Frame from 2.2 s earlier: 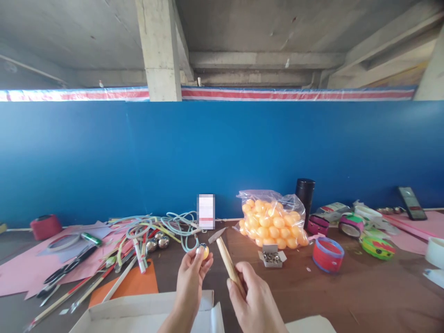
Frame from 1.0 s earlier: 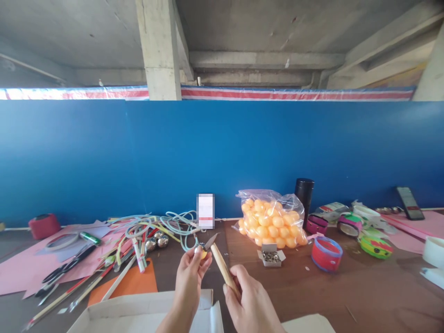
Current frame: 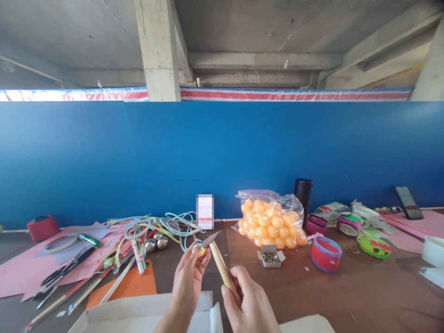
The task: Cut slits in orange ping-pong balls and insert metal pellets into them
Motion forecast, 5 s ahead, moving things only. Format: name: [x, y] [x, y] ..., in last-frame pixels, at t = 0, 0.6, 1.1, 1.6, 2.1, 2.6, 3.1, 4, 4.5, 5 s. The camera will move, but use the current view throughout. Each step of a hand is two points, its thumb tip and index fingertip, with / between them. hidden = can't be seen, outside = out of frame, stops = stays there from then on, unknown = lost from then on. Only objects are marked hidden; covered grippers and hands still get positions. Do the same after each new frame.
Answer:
small wooden-handled hammer: [225, 272] [223, 275] [224, 277] [224, 275] [226, 272] [222, 277] [223, 276] [237, 287] [236, 287] [237, 294]
right hand: [230, 288]/[229, 283] [231, 290]/[228, 284] [231, 290]/[228, 285] [231, 290]/[229, 286] [231, 287]/[230, 283] [230, 290]/[228, 285] [230, 290]/[228, 286] [238, 286]/[235, 288] [240, 285]/[241, 291] [270, 256]/[268, 257]

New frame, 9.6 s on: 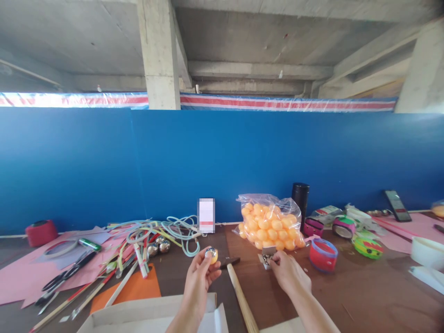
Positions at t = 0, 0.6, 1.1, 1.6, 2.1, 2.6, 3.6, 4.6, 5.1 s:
orange ping-pong ball with silver studs: [211, 255] [211, 256] [211, 256] [212, 255] [212, 256] [213, 256] [226, 262] [230, 265] [230, 265]
small metal tack: hidden hidden [262, 249] [254, 251] [250, 253] [245, 255] [236, 262] stops
left hand: [211, 254]/[209, 249] [211, 253]/[210, 248] [211, 252]/[210, 248] [211, 253]/[210, 248] [212, 252]/[211, 248] [212, 254]/[211, 250] [223, 261]/[226, 252] [228, 263]/[232, 255] [228, 263]/[232, 255]
right hand: [273, 258]/[274, 263] [272, 256]/[275, 264] [263, 249]/[264, 255] [253, 251]/[257, 258] [250, 251]/[253, 261] [246, 254]/[249, 266] [239, 262]/[239, 267] [240, 262]/[242, 272] [240, 263]/[242, 273]

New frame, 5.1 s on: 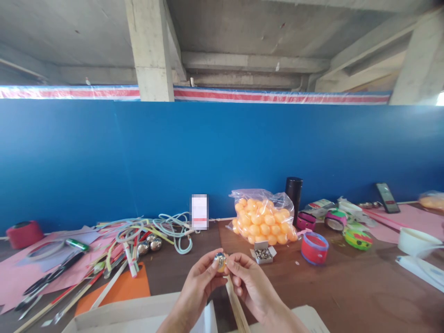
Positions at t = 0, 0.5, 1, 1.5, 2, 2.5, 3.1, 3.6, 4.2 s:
orange ping-pong ball with silver studs: [220, 262] [220, 262] [220, 261] [221, 262] [222, 263] [221, 261] [209, 254] [201, 251] [199, 250]
small wooden-handled hammer: [234, 300] [234, 300] [234, 300] [234, 300] [234, 300] [234, 300] [230, 288] [230, 266] [225, 267]
left hand: [218, 261]/[223, 252] [217, 260]/[223, 251] [218, 260]/[222, 250] [219, 262]/[222, 249] [220, 263]/[224, 250] [219, 260]/[222, 247] [206, 255]/[208, 244] [199, 252]/[199, 245] [197, 253]/[198, 248]
right hand: [230, 260]/[232, 269] [230, 260]/[232, 270] [229, 258]/[231, 268] [230, 259]/[233, 268] [229, 260]/[232, 268] [231, 255]/[232, 264] [232, 292]/[233, 294] [227, 267]/[227, 271] [225, 276]/[224, 275]

